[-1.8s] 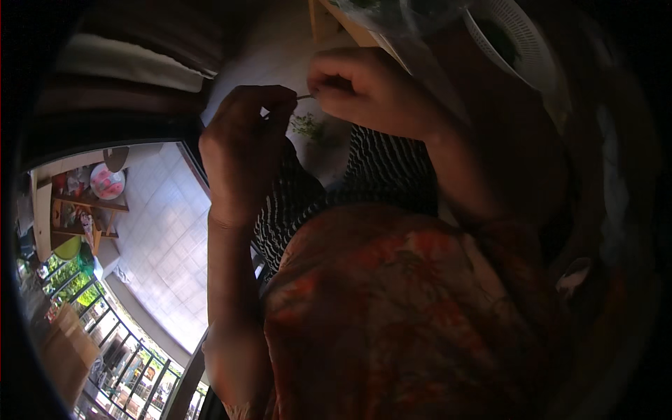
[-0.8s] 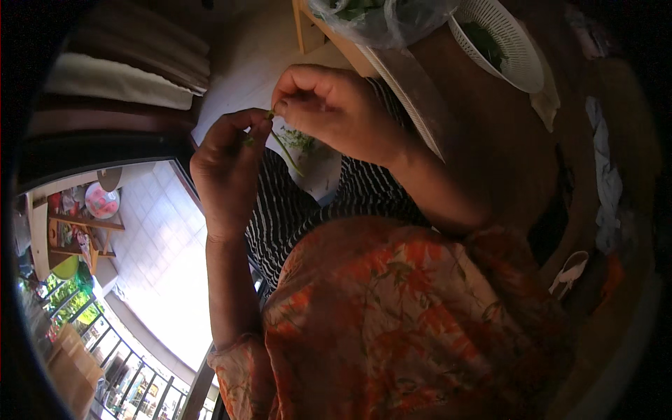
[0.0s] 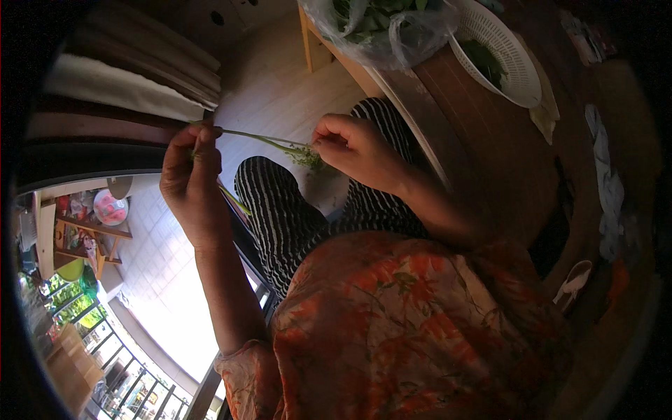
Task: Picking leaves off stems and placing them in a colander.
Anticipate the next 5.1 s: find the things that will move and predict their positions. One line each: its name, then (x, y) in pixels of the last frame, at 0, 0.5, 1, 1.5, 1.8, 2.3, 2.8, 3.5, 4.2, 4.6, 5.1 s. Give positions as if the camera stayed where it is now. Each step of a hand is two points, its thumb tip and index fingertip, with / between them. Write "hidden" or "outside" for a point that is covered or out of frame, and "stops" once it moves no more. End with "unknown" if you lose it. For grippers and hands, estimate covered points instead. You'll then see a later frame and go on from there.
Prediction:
thin green vegetable stem: (252, 136) (166, 151) (266, 151) (291, 160) (293, 159) (294, 153) (268, 149) (197, 153) (246, 145) (264, 143) (294, 151)
thin green vegetable stem: (230, 196) (184, 202) hidden hidden hidden hidden (248, 217) (193, 210) (234, 206) (224, 222) hidden
left hand: (205, 135)/(208, 128) (127, 161)/(130, 152) (262, 162)/(259, 154) (276, 166)/(279, 160) (277, 164)/(279, 160) (283, 162)/(284, 152) (243, 147)/(245, 144) (148, 168)/(152, 161) (193, 150)/(199, 146) (196, 153)/(187, 144) (283, 157)/(284, 149)
right hand: (316, 147)/(319, 147) (343, 151)/(346, 146) (313, 135)/(314, 128) (308, 156)/(306, 155) (310, 156)/(311, 155) (297, 155)/(304, 152) (310, 147)/(311, 148) (334, 146)/(338, 145) (297, 141)/(297, 142) (296, 142)/(300, 142) (301, 150)/(309, 144)

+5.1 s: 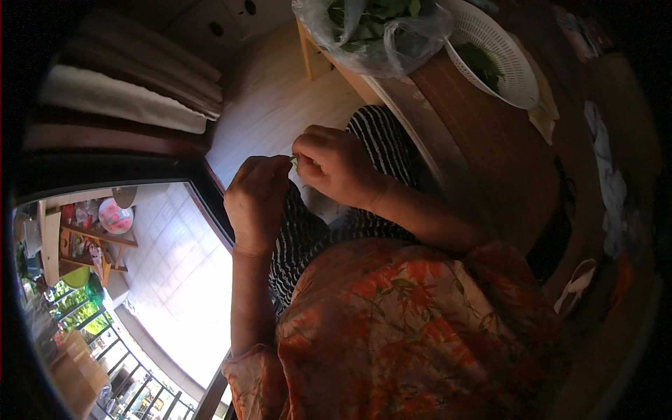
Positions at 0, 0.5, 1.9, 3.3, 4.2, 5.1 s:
thin green vegetable stem: (294, 163) (276, 168) (273, 166) (248, 170) (468, 34) hidden
thin green vegetable stem: hidden hidden hidden (238, 219) (273, 220) (299, 168)
left hand: (283, 168)/(284, 160) (253, 159)/(250, 151) (256, 170)/(250, 152) (221, 165)/(223, 160) (276, 160)/(273, 147) (304, 176)/(298, 149)
right hand: (300, 161)/(307, 156) (304, 160)/(304, 156) (305, 168)/(304, 168) (319, 161)/(324, 160) (442, 50)/(427, 52) (308, 174)/(310, 166)

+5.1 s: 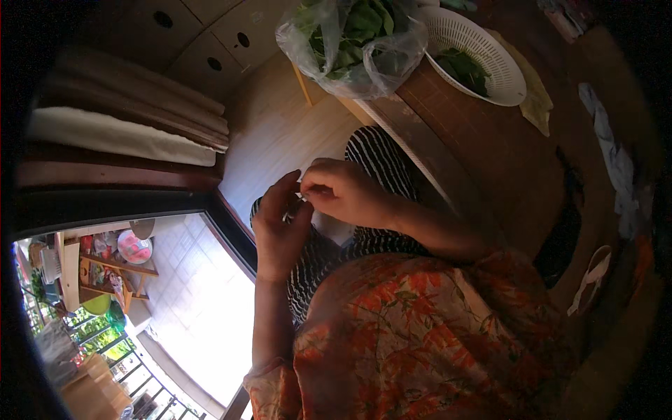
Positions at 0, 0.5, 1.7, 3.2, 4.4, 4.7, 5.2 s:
left hand: (306, 202)/(298, 178) (285, 201)/(281, 198) (306, 199)/(304, 194) (293, 201)/(292, 193) (301, 201)/(297, 196) (299, 200)/(298, 196) (292, 199)/(292, 197)
right hand: (309, 199)/(310, 192) (317, 188)/(317, 185) (306, 186)/(311, 185) (307, 191)/(310, 185) (296, 189)/(300, 187) (295, 195)/(299, 187) (296, 195)/(300, 187)

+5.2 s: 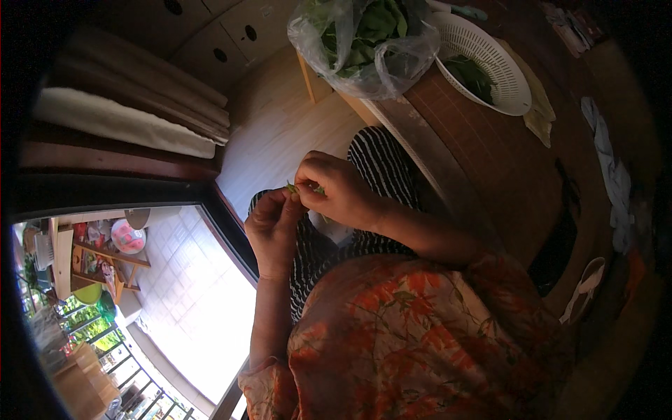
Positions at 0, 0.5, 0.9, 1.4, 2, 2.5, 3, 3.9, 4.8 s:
thin green vegetable stem: (295, 190) (294, 192) (300, 205) (296, 186) hidden hidden hidden hidden (251, 204)
left hand: (295, 195)/(296, 193) (284, 190)/(285, 188) (284, 193)/(290, 190) (289, 193)/(289, 191) (299, 209)/(295, 204) (299, 206)/(293, 197) (298, 214)/(294, 206) (289, 212)/(284, 200) (227, 198)/(233, 192)
right hand: (300, 191)/(305, 183) (306, 191)/(309, 186) (301, 183)/(302, 172) (302, 184)/(300, 179) (319, 186)/(313, 178) (313, 183)/(310, 180) (318, 182)/(318, 184) (312, 191)/(308, 184) (318, 194)/(322, 195)

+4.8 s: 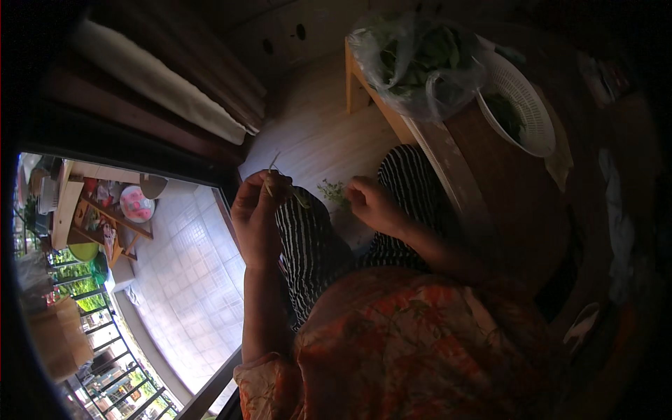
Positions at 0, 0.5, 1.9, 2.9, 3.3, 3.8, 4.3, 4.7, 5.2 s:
thin green vegetable stem: (292, 190) (318, 188) (327, 183) (312, 189) (306, 193) (337, 198) (333, 193) (315, 197) (303, 197)
left hand: (271, 179)/(276, 175) (304, 182)/(313, 183) (327, 193)/(330, 195) (296, 182)/(305, 184) (280, 179)/(289, 177) (317, 191)/(331, 185) (317, 199)/(325, 204) (303, 202)/(310, 207) (290, 207)/(297, 210)
right hand: (350, 196)/(354, 198) (329, 199)/(334, 198) (338, 189)/(341, 182) (357, 200)/(357, 196) (358, 216)/(356, 212) (352, 200)/(350, 194) (373, 160)/(364, 167) (394, 149)/(385, 152) (423, 122)/(412, 121)

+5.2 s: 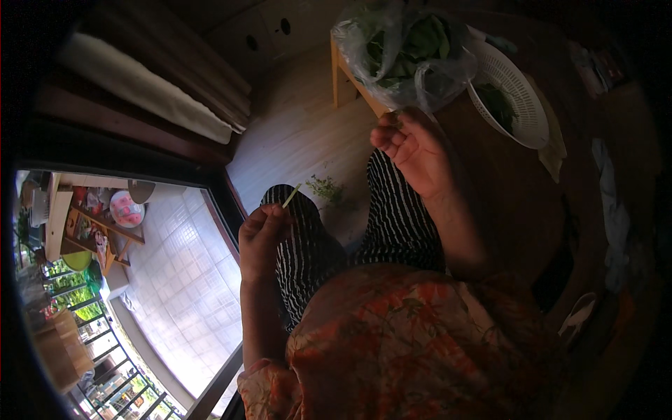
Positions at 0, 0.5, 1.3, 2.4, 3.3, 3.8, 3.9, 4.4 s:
thin green vegetable stem: (290, 197) (299, 197) (308, 201) (309, 192) (308, 194) (299, 194) (296, 194) (245, 198)
left hand: (277, 208)/(285, 212) (284, 205)/(294, 209) (295, 208)/(298, 208) (300, 199)/(311, 206) (298, 199)/(307, 204) (292, 195)/(303, 201) (289, 194)/(300, 198) (243, 202)/(254, 203)
right hand: (414, 117)/(402, 115) (332, 177)/(324, 170) (331, 195)/(333, 190) (324, 183)/(320, 186) (331, 198)/(330, 194) (330, 216)/(328, 211) (331, 216)/(330, 212) (345, 197)/(344, 191)

